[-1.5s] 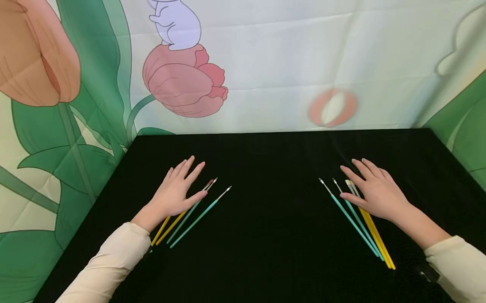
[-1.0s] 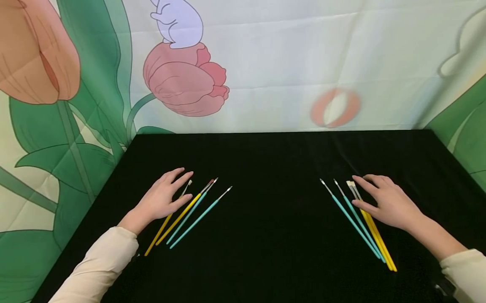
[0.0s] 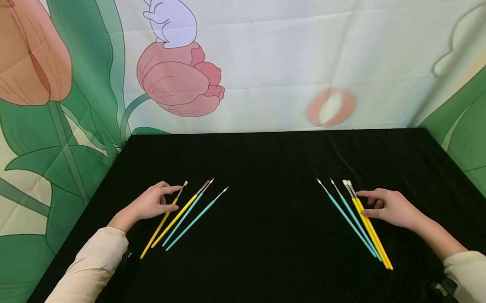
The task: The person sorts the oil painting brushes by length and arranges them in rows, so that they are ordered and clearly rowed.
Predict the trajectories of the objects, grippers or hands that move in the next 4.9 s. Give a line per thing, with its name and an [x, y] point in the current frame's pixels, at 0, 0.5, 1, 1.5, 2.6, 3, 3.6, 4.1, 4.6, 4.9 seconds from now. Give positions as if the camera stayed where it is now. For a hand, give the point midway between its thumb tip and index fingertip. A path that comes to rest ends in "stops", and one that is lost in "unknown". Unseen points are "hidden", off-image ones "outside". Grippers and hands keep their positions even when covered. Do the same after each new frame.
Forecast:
yellow paintbrush with white bristles: [164, 219] [164, 219] [162, 219] [163, 213] [194, 197] [205, 190] [221, 180] [230, 174] [239, 168] [245, 165]
yellow paintbrush with white bristles: [371, 225] [370, 225] [374, 224] [377, 224] [359, 209] [351, 200] [342, 192] [330, 185] [325, 184] [325, 184]
left hand: [185, 193] [184, 199] [181, 198] [182, 192] [205, 176] [215, 170] [229, 161] [238, 156] [247, 152] [250, 148]
right hand: [350, 199] [350, 200] [350, 201] [352, 203] [340, 186] [334, 180] [326, 174] [317, 168] [312, 167] [312, 167]

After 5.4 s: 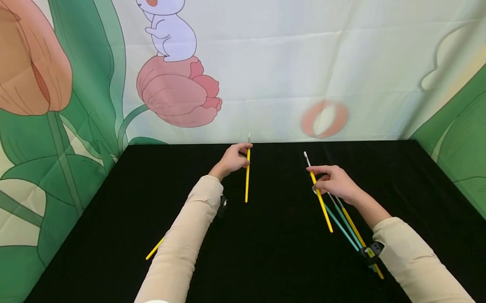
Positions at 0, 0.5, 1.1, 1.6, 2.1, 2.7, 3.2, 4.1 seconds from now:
yellow paintbrush with white bristles: [248, 168] [252, 167] [255, 171] stops
yellow paintbrush with white bristles: [318, 192] [316, 189] [308, 182] [298, 175] [290, 168] [280, 167] [275, 170] [269, 171]
left hand: [251, 154] [254, 154] [256, 159] [258, 161] stops
right hand: [306, 175] [303, 173] [296, 167] [288, 161] [280, 156] [272, 156] [268, 158] [263, 159]

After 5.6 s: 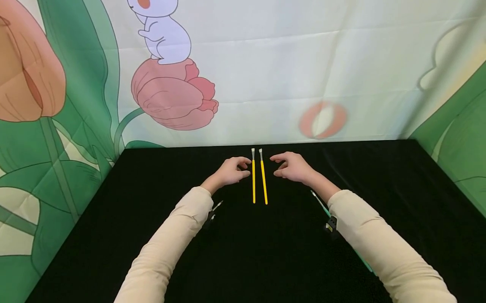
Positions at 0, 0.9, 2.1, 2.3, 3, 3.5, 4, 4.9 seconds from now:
left hand: [250, 166] [242, 174] [226, 186] [224, 187] [214, 192] [204, 200] [192, 209] [190, 216]
right hand: [270, 165] [286, 174] [306, 193] [309, 194] [318, 199] [322, 201] [327, 202] [336, 212]

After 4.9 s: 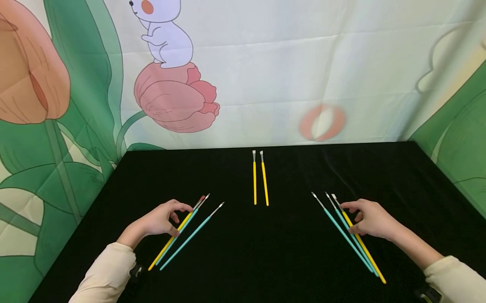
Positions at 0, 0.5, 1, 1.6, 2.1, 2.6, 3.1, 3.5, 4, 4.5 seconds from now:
yellow paintbrush with red-brown bristles: [177, 232] [177, 231] [174, 226] [175, 216] [183, 204] [190, 191] [195, 183] [198, 179] [207, 171] [217, 167]
yellow paintbrush with white bristles: [358, 238] [357, 238] [360, 233] [357, 229] [357, 228] [356, 227] [355, 227] [354, 227] [350, 224] [352, 223]
left hand: [191, 217] [191, 217] [190, 213] [189, 205] [195, 197] [203, 186] [209, 175] [213, 171] [220, 163] [226, 158]
right hand: [336, 213] [334, 214] [336, 214] [336, 210] [335, 209] [335, 208] [334, 208] [333, 207] stops

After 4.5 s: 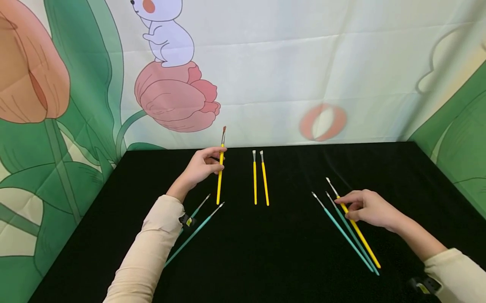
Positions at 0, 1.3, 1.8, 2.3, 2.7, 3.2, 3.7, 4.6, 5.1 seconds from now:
yellow paintbrush with red-brown bristles: [221, 166] [238, 171] [243, 172] [245, 175] stops
yellow paintbrush with white bristles: [353, 222] [350, 223] [348, 222] [344, 215] [337, 209] [326, 199] [315, 192] [301, 183] [297, 179]
left hand: [227, 158] [242, 163] [247, 164] [249, 166] [249, 169] stops
right hand: [332, 205] [329, 204] [329, 203] [327, 198] [321, 193] [313, 184] [303, 178] [291, 171] [288, 166]

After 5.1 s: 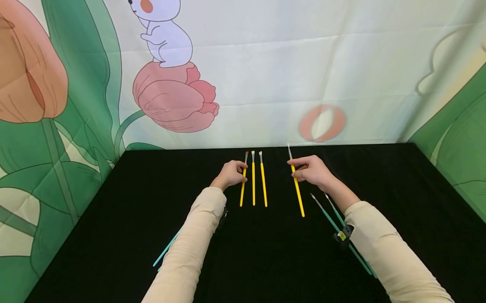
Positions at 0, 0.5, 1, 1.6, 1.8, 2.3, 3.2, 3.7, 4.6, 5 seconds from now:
yellow paintbrush with white bristles: [295, 180] [291, 176] [284, 176] [278, 177] [278, 178] [274, 178] stops
left hand: [247, 172] [247, 172] [247, 172] [246, 174] [246, 174] [246, 173] [246, 172] [247, 172] [238, 171] [235, 173]
right hand: [286, 167] [283, 165] [276, 165] [271, 166] [270, 166] [268, 166] [268, 168] [269, 167] [278, 166] [286, 168]

